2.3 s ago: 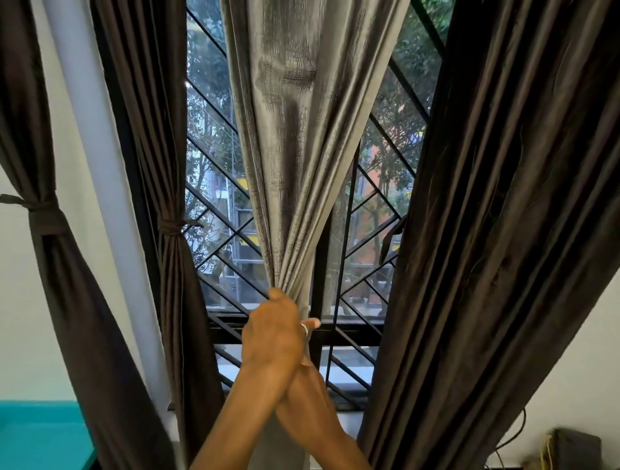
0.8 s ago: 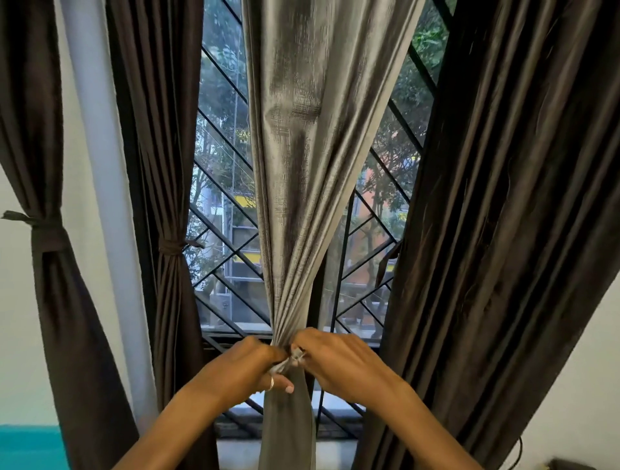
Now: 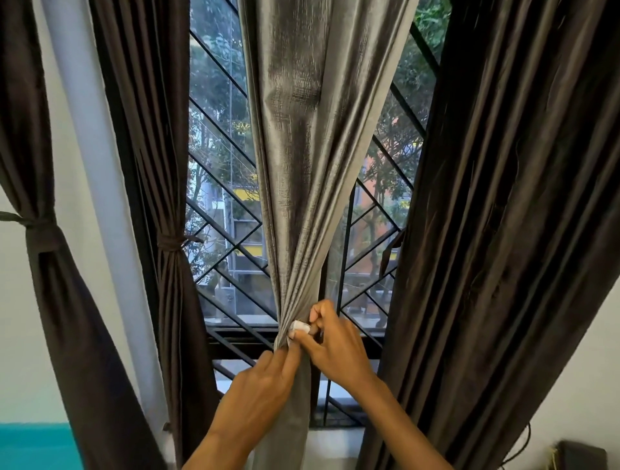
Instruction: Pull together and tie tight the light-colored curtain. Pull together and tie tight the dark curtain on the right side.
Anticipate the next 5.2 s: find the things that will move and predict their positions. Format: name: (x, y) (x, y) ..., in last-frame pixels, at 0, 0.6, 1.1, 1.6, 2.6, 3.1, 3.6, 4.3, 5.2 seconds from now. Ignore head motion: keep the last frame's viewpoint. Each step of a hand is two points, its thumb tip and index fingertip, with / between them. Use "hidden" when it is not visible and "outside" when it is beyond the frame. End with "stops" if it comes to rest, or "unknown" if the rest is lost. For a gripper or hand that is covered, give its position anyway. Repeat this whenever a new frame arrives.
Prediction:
silver-grey curtain: (305, 213) (304, 213) (310, 212) (311, 218) (309, 270) (310, 264) (313, 263) (328, 232) (328, 232)
silver-grey tie band: (296, 331) (295, 337) (295, 344) (302, 345) (307, 348) (306, 349) (307, 348) (317, 300) (317, 300)
dark brown curtain: (450, 237) (450, 237) (450, 237) (450, 237) (450, 237) (450, 237) (450, 237) (450, 237) (431, 262)
left hand: (274, 392)/(288, 348) (295, 340)/(304, 327) (296, 335)/(299, 334) (297, 336)/(303, 336) (282, 353)/(275, 343) (283, 355)/(275, 346) (307, 372)/(296, 357) (373, 395)/(364, 382) (361, 355)/(365, 354)
right hand: (294, 330)/(311, 323) (304, 347)/(293, 319) (296, 355)/(297, 334) (311, 349)/(303, 330) (346, 353)/(341, 347) (350, 354)/(345, 349) (344, 370)/(340, 362) (406, 397)/(399, 392) (420, 273)/(421, 279)

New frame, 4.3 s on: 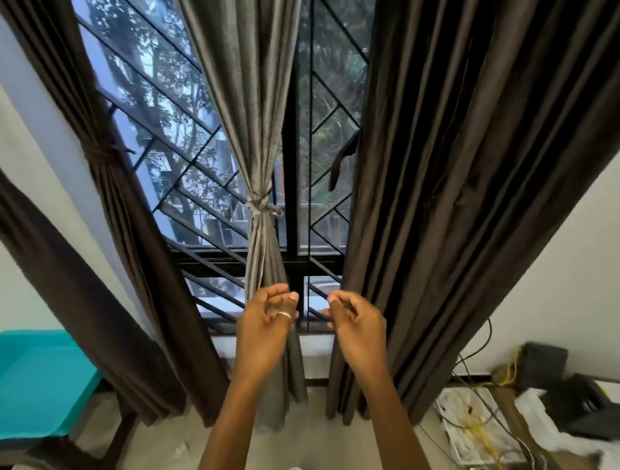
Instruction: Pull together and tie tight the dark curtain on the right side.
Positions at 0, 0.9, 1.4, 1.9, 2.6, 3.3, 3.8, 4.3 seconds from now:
dark brown curtain: (402, 184) (409, 179) (399, 182) (411, 173) (398, 162) (392, 162) (406, 161) (407, 161)
left hand: (293, 295)/(288, 285) (299, 263)/(304, 263) (324, 208)/(327, 209) (407, 153)/(377, 155) (361, 153)/(354, 164) (351, 151)/(346, 163) (380, 159)/(378, 177) (392, 152)/(388, 171)
right hand: (334, 298)/(327, 294) (363, 177)/(365, 183) (354, 186)/(354, 193) (371, 208)/(375, 204) (416, 161)/(419, 158) (432, 172)/(433, 177) (384, 177)/(383, 181) (388, 189)/(384, 192)

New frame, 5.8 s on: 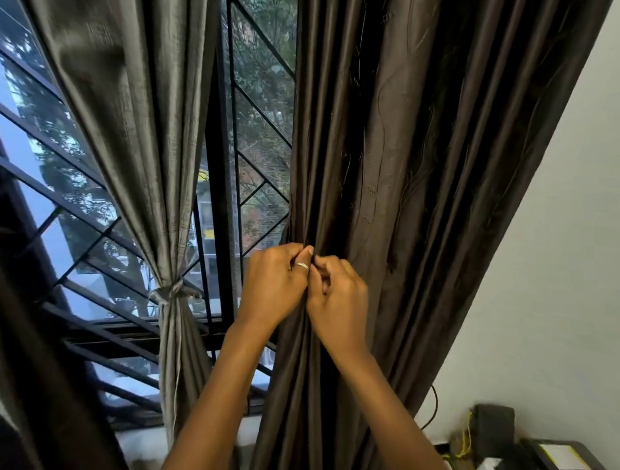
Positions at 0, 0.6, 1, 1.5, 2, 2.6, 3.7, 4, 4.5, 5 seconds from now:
dark brown curtain: (339, 233) (341, 236) (343, 230) (347, 231) (343, 235) (324, 226) (329, 211) (333, 211) (322, 218) (328, 216)
left hand: (309, 247)/(300, 278) (317, 240)/(314, 265) (304, 238)/(290, 267) (286, 233)/(273, 262) (290, 239)/(278, 267) (321, 245)/(313, 274) (309, 236)/(307, 260) (302, 239)/(312, 252) (290, 236)/(303, 243) (303, 236)/(289, 260)
right hand: (314, 267)/(312, 265) (317, 266)/(313, 269) (336, 257)/(336, 247) (415, 242)/(418, 236) (410, 259)/(410, 256) (327, 259)/(326, 259) (338, 242)/(353, 228) (356, 217)/(350, 207) (328, 244)/(323, 235) (342, 235)/(359, 245)

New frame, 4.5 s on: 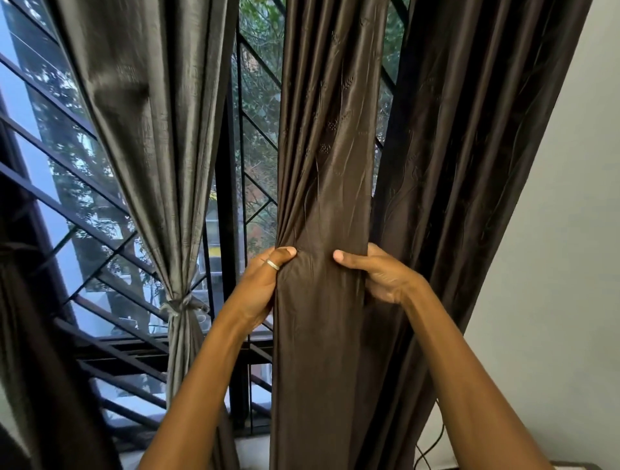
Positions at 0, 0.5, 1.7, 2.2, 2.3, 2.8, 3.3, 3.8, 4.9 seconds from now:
dark brown curtain: (324, 233) (330, 231) (332, 236) (335, 235) (337, 233) (338, 238) (335, 236) (344, 224) (339, 215)
dark brown tie band: hidden hidden (297, 267) (302, 256) (303, 254) (308, 245) (329, 277) (345, 271) (349, 267)
left hand: (295, 250)/(306, 257) (306, 250)/(294, 272) (314, 281)/(317, 270) (306, 261)/(319, 237) (311, 263)/(328, 247) (294, 243)/(302, 233) (323, 277)/(324, 291) (339, 267)/(343, 282) (332, 269)/(330, 272)
right hand: (330, 257)/(325, 249) (343, 249)/(360, 259) (333, 259)/(341, 283) (339, 270)/(328, 264) (342, 268)/(331, 263) (344, 267)/(335, 265) (339, 260)/(343, 274) (348, 263)/(349, 277) (362, 269)/(362, 259)

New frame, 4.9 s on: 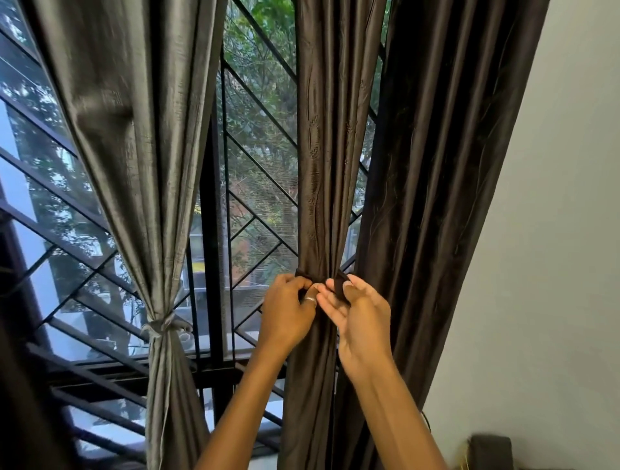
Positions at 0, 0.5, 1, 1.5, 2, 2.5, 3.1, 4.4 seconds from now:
dark brown tie band: (327, 284) (319, 287) (322, 290) (319, 295) (321, 292) (323, 290) (327, 292) (314, 262)
left hand: (314, 285)/(313, 287) (310, 277)/(320, 284) (316, 280)/(324, 289) (313, 291)/(322, 309) (333, 263)/(303, 282) (327, 271)/(305, 281) (321, 284)/(322, 289) (305, 279)/(302, 261)
right hand: (343, 284)/(343, 275) (331, 293)/(325, 279) (329, 296)/(327, 285) (315, 315)/(319, 289) (314, 317)/(306, 292) (328, 309)/(327, 291) (330, 314)/(326, 296) (314, 255)/(318, 247)

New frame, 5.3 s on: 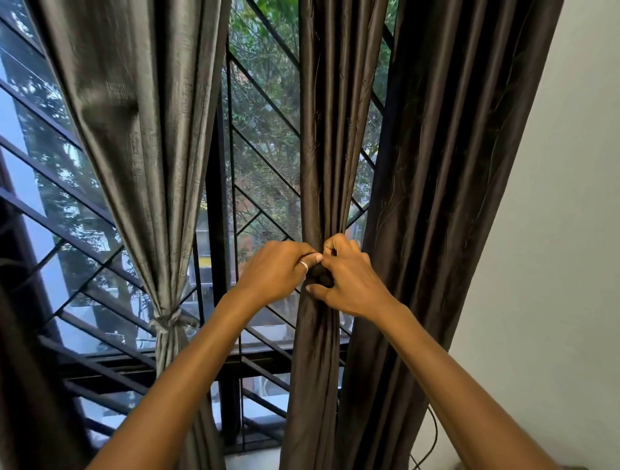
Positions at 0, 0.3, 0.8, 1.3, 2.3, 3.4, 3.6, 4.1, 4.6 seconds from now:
dark brown tie band: (320, 271) (320, 269) (330, 279) (326, 279) (318, 253) stops
dark brown curtain: (429, 233) (429, 233) (429, 233) (429, 233) (429, 233) (444, 249) (446, 253) (433, 246) (426, 239)
left hand: (318, 253)/(312, 266) (318, 255)/(304, 273) (321, 268)/(325, 271) (306, 284)/(305, 270) (269, 255)/(291, 250) (384, 276)/(389, 281) (382, 271)/(374, 272) (353, 263)/(349, 268) (342, 259)/(339, 270)
right hand: (306, 287)/(318, 267) (317, 282)/(322, 275) (338, 287)/(339, 281) (346, 278)/(344, 275) (349, 267)/(344, 262) (390, 274)/(390, 269) (372, 287)/(368, 287) (354, 288)/(349, 289) (426, 274)/(443, 263)

